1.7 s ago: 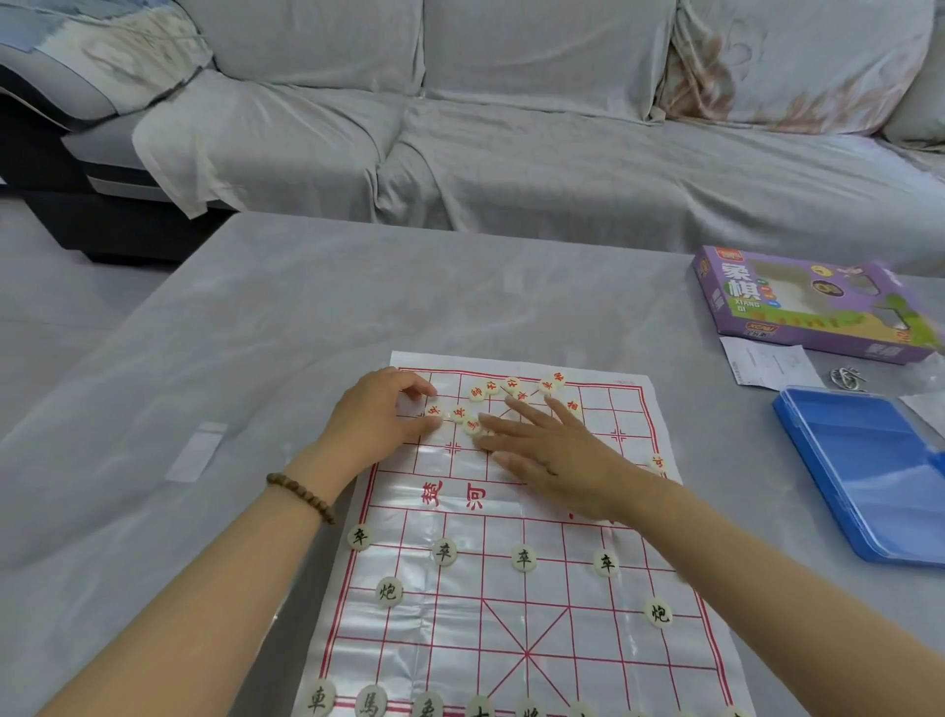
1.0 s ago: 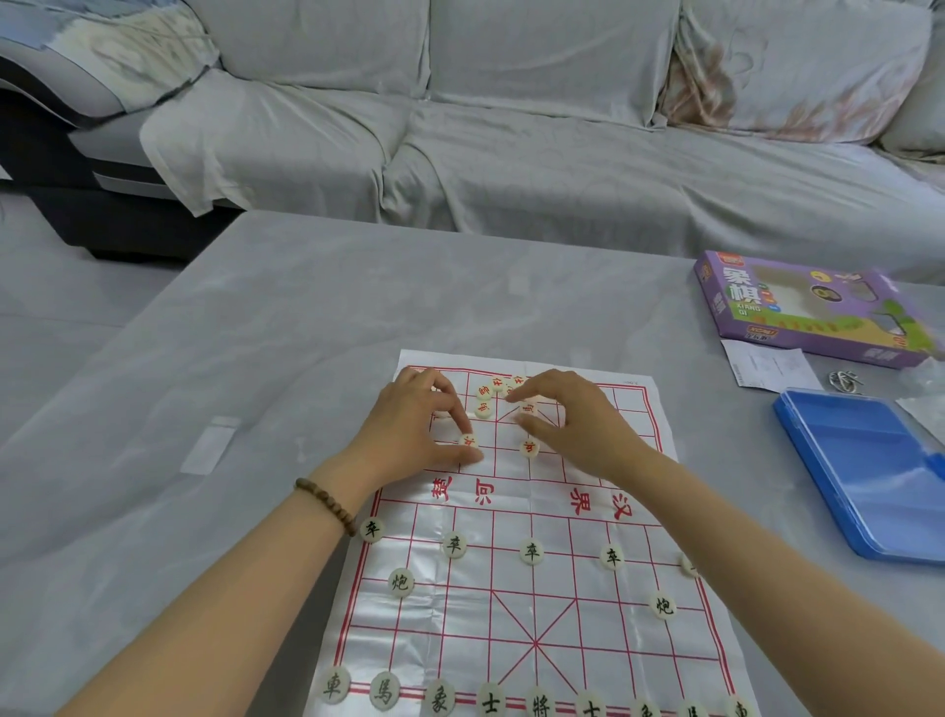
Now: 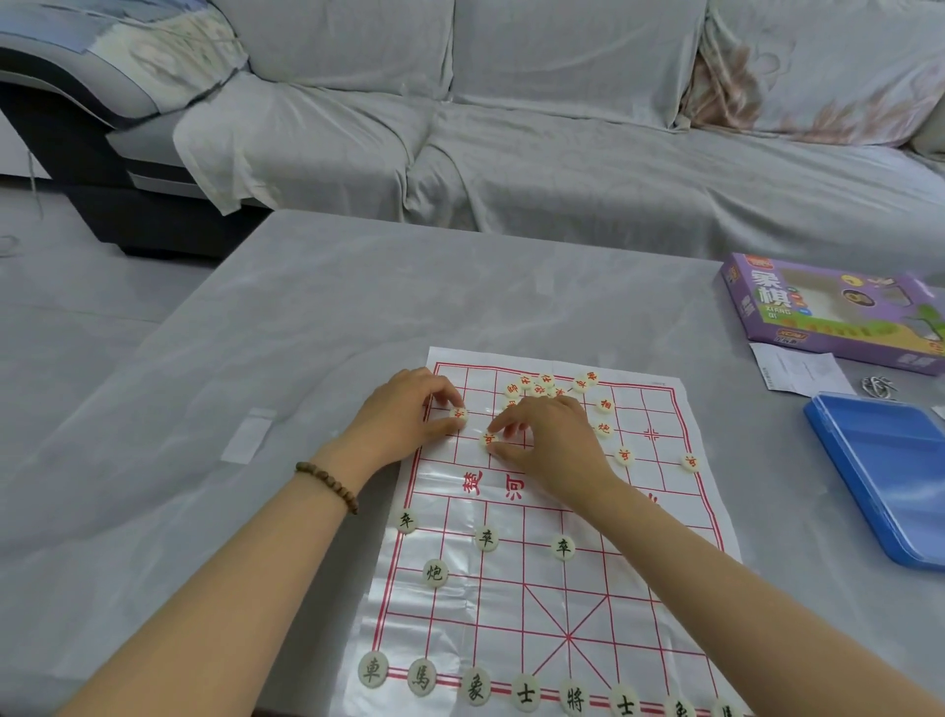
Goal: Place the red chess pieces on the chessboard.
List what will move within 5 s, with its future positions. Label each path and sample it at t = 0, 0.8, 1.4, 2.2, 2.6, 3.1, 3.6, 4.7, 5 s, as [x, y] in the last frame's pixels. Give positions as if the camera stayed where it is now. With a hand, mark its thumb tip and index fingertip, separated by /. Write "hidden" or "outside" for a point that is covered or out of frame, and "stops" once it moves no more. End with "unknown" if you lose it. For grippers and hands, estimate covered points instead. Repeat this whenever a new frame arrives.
red soldier chess piece: [459, 415] [424, 431] hidden hidden hidden [427, 431] stops
left hand: [469, 416]/[465, 402] [433, 435]/[432, 417] [468, 398]/[464, 385] [480, 385]/[513, 367] [466, 373]/[487, 341] [451, 376]/[458, 348] [442, 381]/[450, 366] [439, 379]/[450, 381] [506, 388]/[518, 385]
right hand: [483, 431]/[485, 416] [486, 432]/[490, 416] [555, 380]/[553, 367] [547, 383]/[547, 376] [528, 381]/[543, 374] [529, 383]/[537, 371] [523, 376]/[532, 364] [473, 395]/[482, 378] [627, 390]/[625, 385]

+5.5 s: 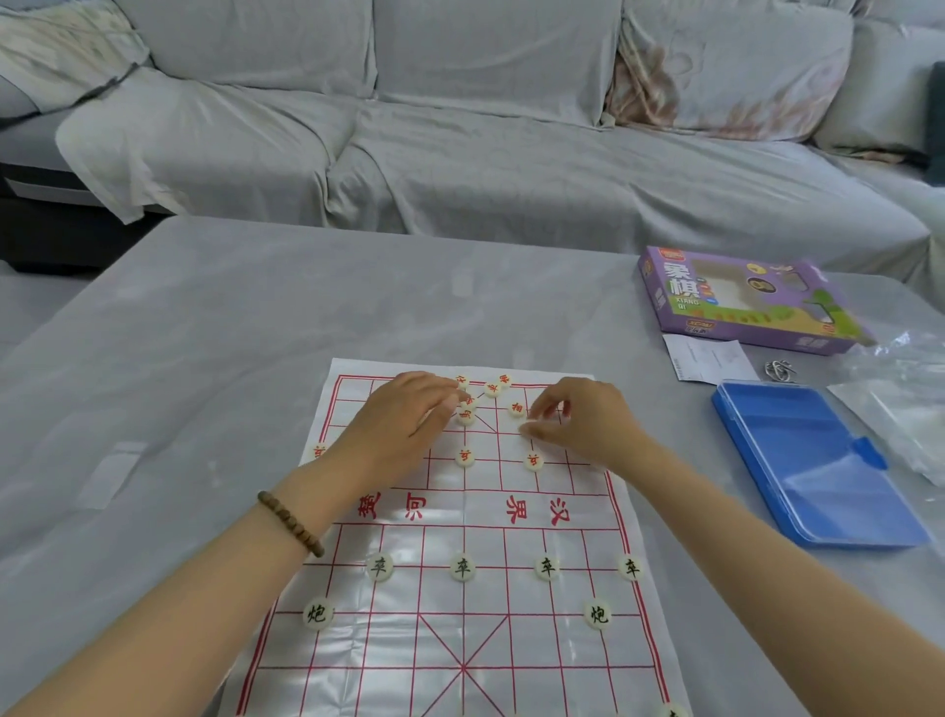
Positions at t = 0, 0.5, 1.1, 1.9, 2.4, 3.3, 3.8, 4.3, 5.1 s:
red cannon chess piece: [529, 427] [541, 426] [555, 424] [565, 436] stops
red horse chess piece: [465, 415] [465, 415] [465, 415] [465, 415] [465, 415] [438, 391] [365, 367] [373, 373] hidden
red horse chess piece: [469, 400] [469, 400] [469, 400] [469, 400] [469, 400] [492, 382] [530, 395] [511, 372] [553, 386]
red advisor chess piece: [517, 409] [517, 409] [517, 409] [517, 409] [501, 417] stops
red elephant chess piece: [416, 417] [416, 417] [416, 417] [416, 417] [418, 415] [404, 399] [397, 391] stops
left hand: [455, 393]/[470, 392] [461, 414]/[475, 396] [463, 420]/[475, 398] [413, 402]/[423, 385] [423, 416]/[429, 396] [451, 392]/[443, 378] [377, 367]/[368, 358] [388, 372]/[376, 361] [451, 358]/[450, 353]
right hand: [518, 424]/[529, 417] [540, 424]/[558, 414] [549, 422]/[544, 411] [532, 407]/[526, 392] [492, 419]/[488, 402] [489, 382]/[490, 373] [525, 397]/[525, 386] [509, 379]/[509, 367] [550, 389]/[547, 378]

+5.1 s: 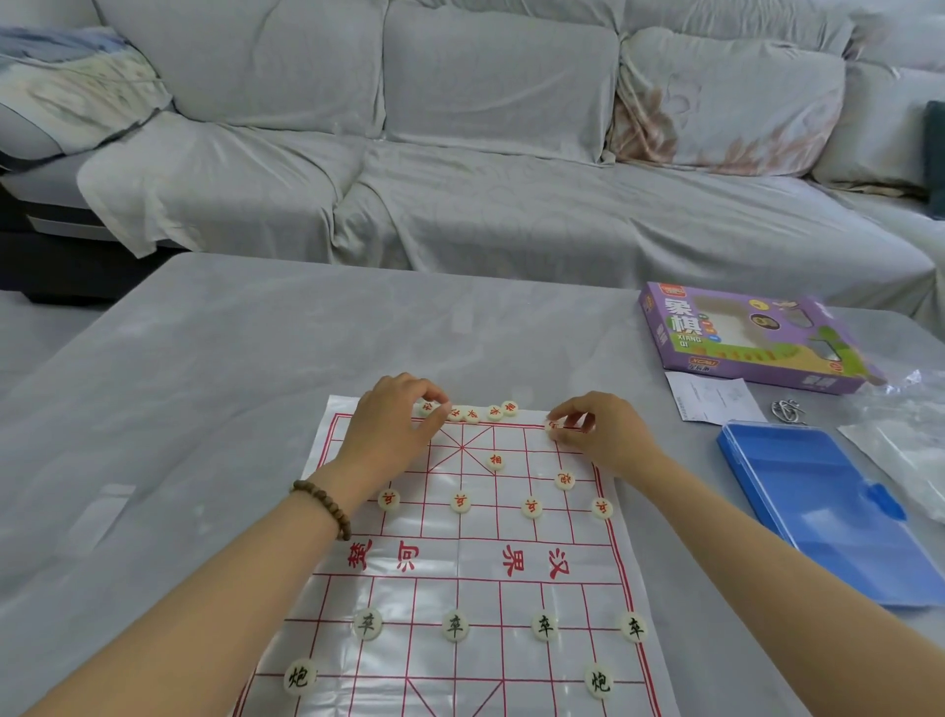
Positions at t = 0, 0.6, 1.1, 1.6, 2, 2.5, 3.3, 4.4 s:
red chariot chess piece: [472, 414] [472, 414] [472, 414] [472, 414] [472, 414] [472, 414] [472, 414] [465, 379]
left hand: [448, 398]/[447, 393] [430, 409]/[431, 403] [418, 406]/[422, 398] [415, 422]/[415, 403] [442, 437]/[447, 417] [452, 428]/[465, 389] [443, 400]/[443, 376] [466, 387]/[464, 375]
right hand: [550, 429]/[546, 417] [480, 464]/[486, 446] [484, 458]/[495, 443] [477, 419]/[470, 408] [478, 427]/[459, 426] [475, 419]/[474, 409] [461, 420]/[457, 403] [506, 409]/[495, 397]

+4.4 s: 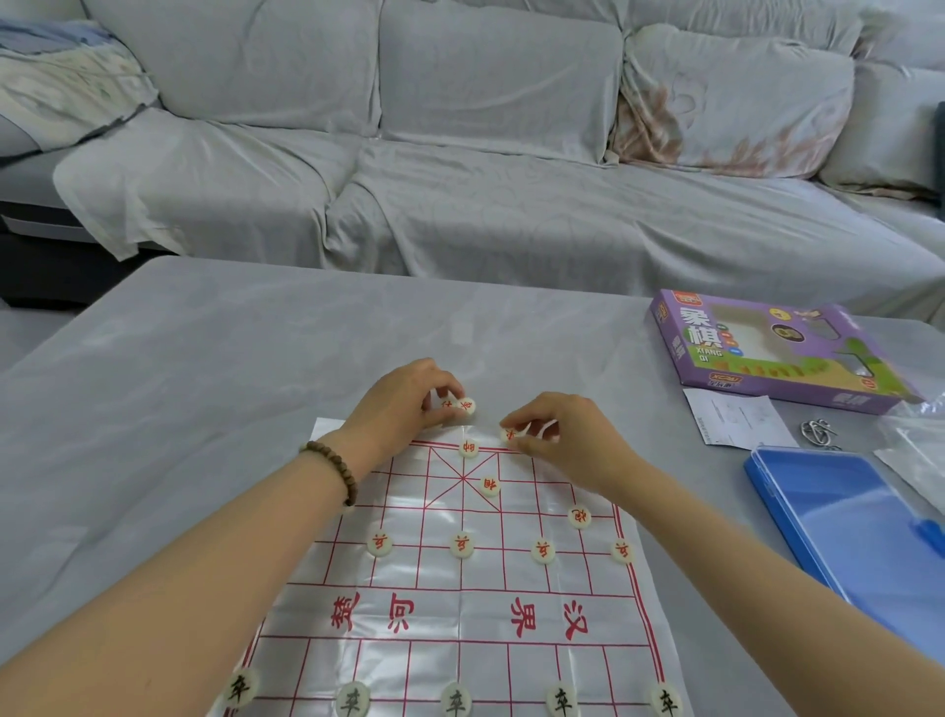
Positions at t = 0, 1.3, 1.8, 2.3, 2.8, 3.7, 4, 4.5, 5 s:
red elephant chess piece: hidden hidden [440, 436] [433, 435] [439, 435] [406, 401] [396, 393] [442, 453] hidden
red advisor chess piece: [449, 404] [449, 404] [449, 404] [449, 404] [449, 404] [449, 404] [447, 387] [524, 473] [519, 494]
red chariot chess piece: [509, 433] [603, 449] [598, 455] stops
red chariot chess piece: [467, 405] [522, 430] [323, 417] [315, 448] [312, 437] hidden hidden [325, 440] [325, 440]
left hand: [467, 409]/[464, 394] [519, 426]/[507, 418] [333, 403]/[344, 400] [343, 450]/[334, 429] [337, 432]/[333, 414] [419, 402]/[416, 391] [413, 392]/[407, 383] [466, 453]/[451, 446] [479, 452]/[466, 443]
right hand: [511, 433]/[499, 419] [598, 454]/[584, 434] [445, 433]/[434, 423] [433, 432]/[416, 426] [467, 408]/[451, 403] [442, 402]/[444, 391] [440, 387]/[446, 385] [517, 481]/[516, 461] [556, 469]/[554, 457]

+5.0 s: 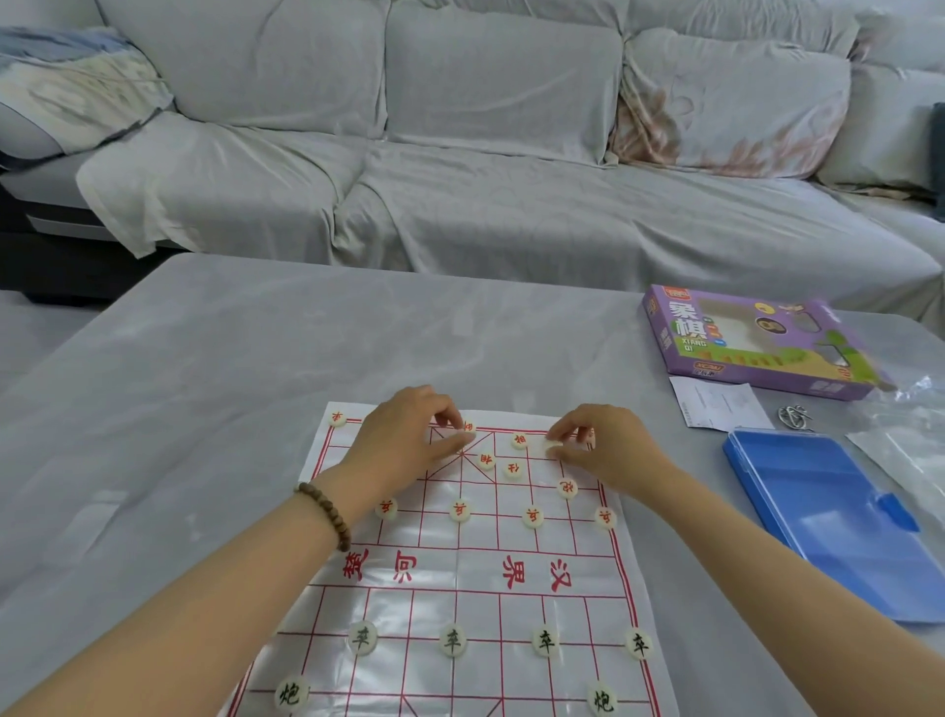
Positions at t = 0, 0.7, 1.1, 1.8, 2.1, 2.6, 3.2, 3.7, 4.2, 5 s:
red advisor chess piece: [486, 460] [486, 460] [486, 460] [486, 460] [486, 460] [488, 461] [438, 422] stops
red elephant chess piece: hidden hidden [441, 454] [441, 454] [441, 454] [441, 454] [441, 454] [441, 454] [439, 455] [402, 424]
red advisor chess piece: [512, 470] [512, 470] [512, 470] [512, 470] [512, 470] [512, 470] [512, 470] [512, 470] [514, 469] [470, 418]
red elephant chess piece: [520, 441] [520, 441] [511, 430] [501, 428] stops
left hand: [477, 430]/[465, 422] [526, 430]/[523, 402] [453, 403]/[456, 397] [426, 397]/[433, 394] [416, 396]/[422, 393] [406, 393]/[414, 389] [412, 425]/[407, 400] [418, 418]/[415, 398] [454, 451]/[451, 430] [424, 419]/[397, 407]
right hand: [547, 447]/[546, 436] [536, 427]/[531, 418] [507, 429]/[497, 419] [497, 431]/[496, 420] [494, 431]/[486, 419] [476, 458]/[482, 440] [429, 417]/[432, 405] [439, 400]/[446, 381] [501, 470]/[502, 454] [464, 418]/[463, 405]

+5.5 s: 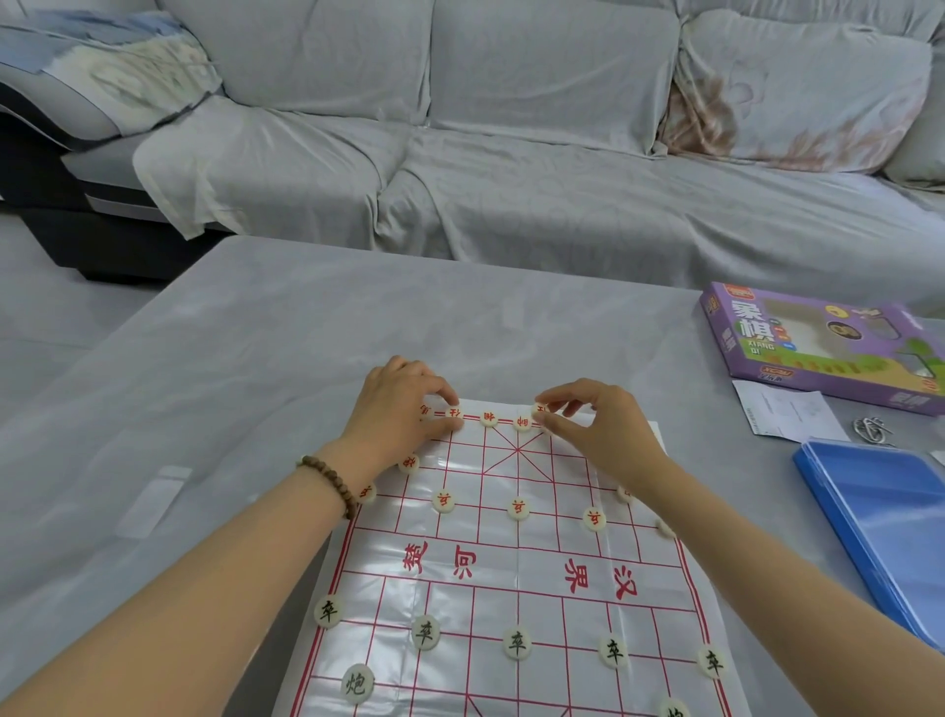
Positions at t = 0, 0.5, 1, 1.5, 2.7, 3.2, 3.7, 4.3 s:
red advisor chess piece: [540, 409] [587, 384] [588, 414] [580, 417] [553, 424] [551, 425] [531, 387] [534, 442]
red elephant chess piece: [551, 427] [551, 427] [549, 425] [548, 420] [582, 425] [582, 428] [558, 425] [554, 440]
left hand: [467, 412]/[460, 393] [491, 402]/[481, 376] [556, 424]/[549, 400] [560, 418]/[556, 400] [593, 419]/[590, 401] [591, 429]/[580, 395] [543, 384]/[538, 372] [549, 443]/[543, 422]
right hand: [534, 411]/[534, 396] [583, 383]/[581, 371] [583, 413]/[579, 399] [575, 414]/[572, 400] [616, 401]/[612, 396] [590, 417]/[587, 400] [555, 416]/[553, 405] [558, 440]/[553, 429]

